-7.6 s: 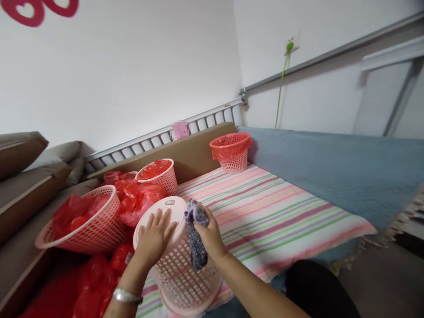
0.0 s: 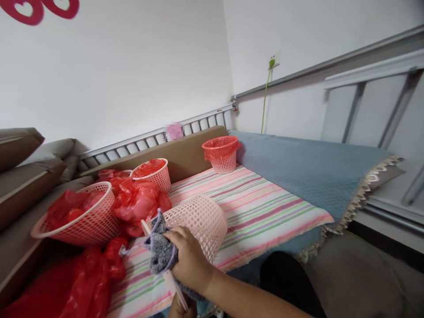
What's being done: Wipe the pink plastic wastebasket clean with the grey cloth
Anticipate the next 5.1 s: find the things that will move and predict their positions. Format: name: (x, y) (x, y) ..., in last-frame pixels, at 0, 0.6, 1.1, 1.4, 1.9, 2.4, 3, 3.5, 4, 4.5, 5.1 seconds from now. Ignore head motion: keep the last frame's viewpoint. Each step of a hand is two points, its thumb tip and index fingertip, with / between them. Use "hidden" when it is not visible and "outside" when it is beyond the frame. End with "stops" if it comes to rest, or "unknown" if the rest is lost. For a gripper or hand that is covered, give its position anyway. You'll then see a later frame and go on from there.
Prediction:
pink plastic wastebasket: (192, 237) (186, 247) (189, 235) (184, 246) (185, 245) (191, 238) (185, 244) (184, 245) (184, 246) (186, 247) (194, 234)
grey cloth: (162, 249) (217, 208) (153, 255) (188, 222) (221, 206) (163, 241) (213, 208) (168, 232) (199, 214) (212, 208) (161, 243)
left hand: (202, 290)/(198, 265) (195, 281)/(185, 248) (185, 268)/(186, 256) (189, 277)/(182, 254) (182, 269)/(172, 243) (189, 274)/(182, 249) (192, 279)/(183, 252) unknown
right hand: (166, 260)/(158, 238) (220, 210)/(216, 197) (164, 274)/(153, 244) (196, 225)/(187, 211) (222, 209)/(219, 197) (173, 247)/(165, 232) (214, 210)/(209, 200) (179, 236)/(171, 223) (206, 216)/(199, 204) (217, 210)/(212, 199) (172, 252)/(162, 231)

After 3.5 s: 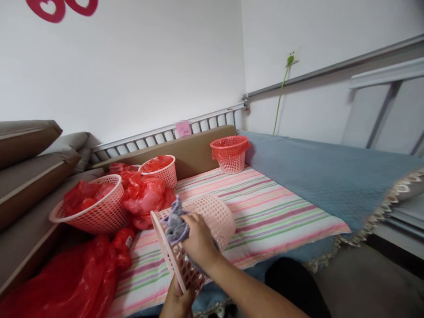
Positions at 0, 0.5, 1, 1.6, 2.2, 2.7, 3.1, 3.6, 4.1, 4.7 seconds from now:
pink plastic wastebasket: (191, 242) (191, 243) (194, 244) (201, 232) (195, 244) (200, 233) (195, 243) (190, 246) (198, 235) (196, 243)
grey cloth: (176, 227) (207, 212) (220, 208) (169, 237) (222, 205) (164, 243) (224, 206) (216, 211) (175, 234) (226, 206)
right hand: (186, 232)/(179, 219) (213, 215)/(207, 202) (224, 210)/(220, 198) (179, 246)/(170, 225) (225, 205)/(222, 195) (172, 262)/(161, 235) (226, 207)/(222, 196) (216, 213)/(213, 202) (187, 241)/(178, 223) (231, 208)/(227, 198)

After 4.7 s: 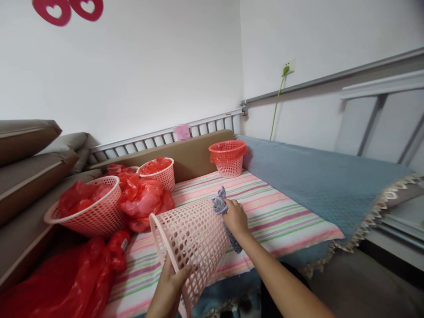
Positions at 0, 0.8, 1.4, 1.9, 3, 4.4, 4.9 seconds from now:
pink plastic wastebasket: (192, 246) (194, 237) (190, 246) (195, 235) (195, 234) (187, 244) (188, 240)
grey cloth: (223, 210) (173, 243) (221, 212) (167, 244) (164, 245) (186, 220) (219, 212)
left hand: (191, 263)/(176, 238) (195, 273)/(184, 246) (192, 261)/(180, 236) (194, 274)/(188, 254) (190, 267)/(188, 246) (185, 258)/(173, 235) (179, 242)/(170, 224)
right hand: (228, 212)/(224, 202) (185, 251)/(175, 231) (224, 215)/(220, 204) (176, 256)/(166, 235) (173, 266)/(162, 238) (195, 224)/(187, 212) (223, 213)/(220, 204)

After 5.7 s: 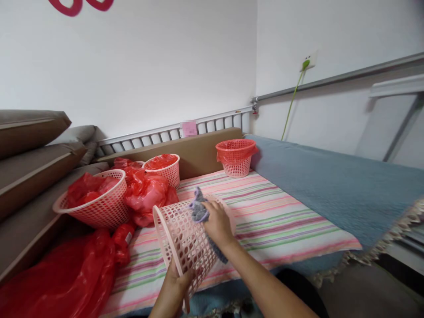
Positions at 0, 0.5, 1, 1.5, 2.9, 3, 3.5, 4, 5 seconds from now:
pink plastic wastebasket: (191, 240) (196, 240) (202, 236) (195, 244) (192, 247) (192, 249) (193, 250) (194, 249) (196, 245)
grey cloth: (200, 212) (227, 209) (164, 233) (221, 208) (216, 220) (218, 221) (205, 226) (200, 224) (221, 206)
left hand: (196, 261)/(180, 235) (188, 243)/(176, 222) (189, 252)/(183, 231) (194, 269)/(176, 240) (187, 262)/(173, 237) (188, 263)/(173, 236) (188, 261)/(176, 237) (192, 266)/(175, 240) (196, 272)/(182, 241)
right hand: (207, 217)/(200, 203) (230, 211)/(227, 201) (176, 248)/(165, 223) (222, 207)/(220, 197) (214, 200)/(216, 199) (212, 196)/(212, 196) (214, 200)/(220, 186) (206, 219)/(201, 205) (230, 207)/(223, 194)

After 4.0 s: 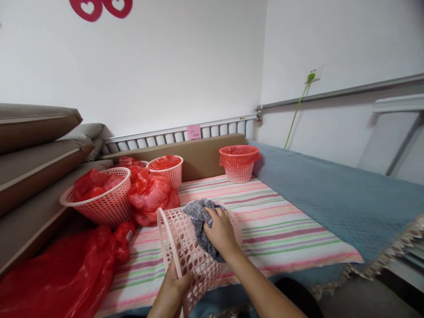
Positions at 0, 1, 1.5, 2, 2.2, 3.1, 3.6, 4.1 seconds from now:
pink plastic wastebasket: (197, 249) (199, 246) (201, 237) (198, 243) (197, 245) (202, 244) (198, 246) (204, 237)
grey cloth: (203, 225) (223, 210) (172, 231) (219, 209) (216, 211) (182, 225) (219, 213) (173, 226)
left hand: (196, 265)/(178, 240) (199, 271)/(185, 241) (201, 274)/(197, 259) unknown
right hand: (209, 221)/(205, 207) (233, 211)/(226, 198) (185, 236)/(174, 221) (228, 208)/(223, 200) (226, 212)/(220, 203) (191, 226)/(183, 212) (224, 212)/(220, 203) (179, 233)/(172, 220)

